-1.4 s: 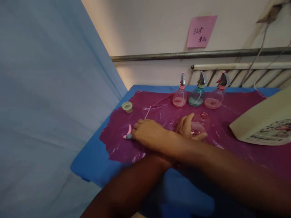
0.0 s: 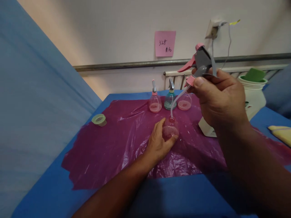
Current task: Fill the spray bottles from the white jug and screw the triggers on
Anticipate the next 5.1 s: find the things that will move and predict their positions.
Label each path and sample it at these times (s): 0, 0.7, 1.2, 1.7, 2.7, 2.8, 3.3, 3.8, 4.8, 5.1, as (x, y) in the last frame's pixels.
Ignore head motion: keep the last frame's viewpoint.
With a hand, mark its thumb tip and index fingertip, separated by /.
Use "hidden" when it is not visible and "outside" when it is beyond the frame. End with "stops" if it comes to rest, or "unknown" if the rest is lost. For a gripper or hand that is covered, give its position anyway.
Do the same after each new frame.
grey and pink spray trigger with tube: (201, 62) (173, 110) stops
left hand: (175, 137)/(165, 119) (176, 137)/(167, 119) (176, 137)/(167, 118) (176, 136)/(167, 118) (176, 137)/(171, 116) (175, 137)/(171, 116) (175, 136)/(170, 115) (174, 137)/(169, 115) (175, 136)/(165, 114) (175, 137)/(164, 114)
right hand: (188, 82)/(190, 77) (174, 120)/(170, 112) (173, 121)/(170, 113) (169, 122)/(172, 117) (173, 123)/(175, 105) (173, 123)/(174, 105) (169, 123)/(174, 108) (172, 123)/(174, 107) (171, 124)/(176, 106) (169, 124)/(178, 114)

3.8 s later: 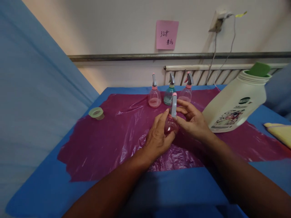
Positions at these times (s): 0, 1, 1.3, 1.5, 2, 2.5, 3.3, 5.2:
left hand: (173, 132)/(169, 109) (174, 131)/(165, 108) (173, 131)/(163, 108) (173, 131)/(163, 109) (167, 131)/(159, 112) (165, 134)/(155, 108) (160, 136)/(156, 115) (125, 94)/(121, 92)
right hand: (172, 118)/(174, 101) (170, 118)/(176, 101) (169, 118)/(178, 109) (169, 118)/(179, 112) (169, 116)/(174, 111) (180, 119)/(180, 100) (181, 132)/(186, 112) unknown

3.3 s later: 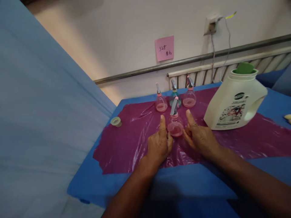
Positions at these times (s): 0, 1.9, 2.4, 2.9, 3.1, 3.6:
left hand: (168, 135)/(161, 118) (136, 103)/(133, 101) (120, 137)/(115, 133) (134, 125)/(135, 127) (157, 113)/(160, 127) (165, 123)/(167, 125)

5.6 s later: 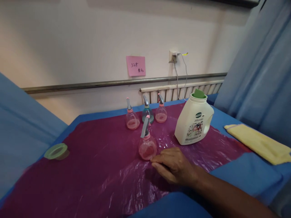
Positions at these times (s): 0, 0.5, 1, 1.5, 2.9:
right hand: (153, 166)/(151, 167) (153, 167)/(151, 166) (154, 167)/(152, 166) (158, 157)/(156, 158) (147, 140)/(153, 120)

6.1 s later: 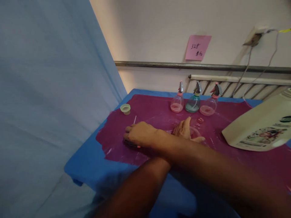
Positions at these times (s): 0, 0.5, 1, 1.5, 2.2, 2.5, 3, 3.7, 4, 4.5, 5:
white detergent jug with green spout: (263, 123) (263, 123) (263, 123) (246, 117) (247, 120) (241, 123) (240, 122) (236, 121) (236, 122) (235, 121) (234, 122)
clear pink spray bottle: (196, 131) (196, 120) (189, 126) (188, 125) (186, 115) (184, 115) (183, 111) (187, 110) (186, 110) (188, 107) (189, 107)
grey and pink spray trigger with tube: (130, 142) (143, 138) stops
left hand: (201, 141)/(191, 118) (195, 136)/(189, 116) (194, 132)/(185, 114) (195, 132)/(184, 116) (191, 124)/(181, 102) (187, 124)/(179, 103) (183, 120)/(181, 101) (185, 119)/(187, 99) (182, 118)/(188, 100) (179, 115)/(191, 99) (177, 115)/(192, 100)
right hand: (132, 137)/(129, 139) (188, 137)/(181, 135) outside (268, 115)/(263, 117) (272, 106)/(269, 107) (261, 108)/(260, 111) (258, 108)/(257, 108) (251, 108)/(253, 108) (250, 108)/(252, 108) (247, 108)/(249, 108) (245, 109)/(247, 109)

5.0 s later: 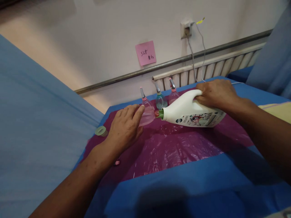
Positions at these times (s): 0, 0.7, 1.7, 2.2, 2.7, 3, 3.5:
clear pink spray bottle: (146, 116) (148, 116) (149, 115) (150, 114) (151, 113) (154, 113) (157, 111)
left hand: (140, 125)/(146, 108) (138, 123)/(145, 108) (138, 120)/(147, 107) (137, 118)/(149, 106) (139, 113)/(153, 105) (144, 111)/(156, 105) (146, 110)/(160, 103)

